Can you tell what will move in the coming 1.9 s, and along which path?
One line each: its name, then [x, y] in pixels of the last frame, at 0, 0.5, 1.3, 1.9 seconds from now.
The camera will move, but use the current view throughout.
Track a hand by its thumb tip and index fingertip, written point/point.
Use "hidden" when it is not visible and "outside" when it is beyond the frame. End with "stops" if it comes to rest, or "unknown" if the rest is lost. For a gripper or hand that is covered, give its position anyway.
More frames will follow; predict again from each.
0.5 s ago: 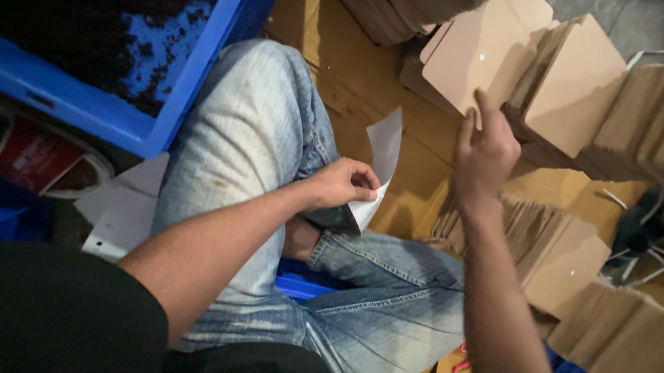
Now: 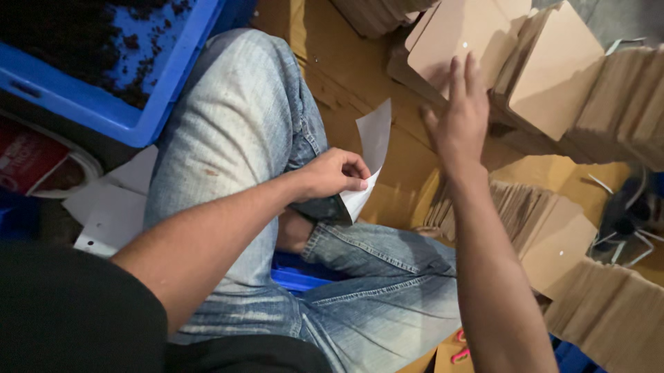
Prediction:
white sticker backing sheet: [371, 155] [368, 170] [355, 154] [354, 152]
brown square card with white dot: [462, 46] [497, 151] [406, 149] [406, 149]
right hand: [443, 108]/[458, 67] [480, 199]/[500, 184] [373, 176]/[375, 171] [377, 176]/[378, 171]

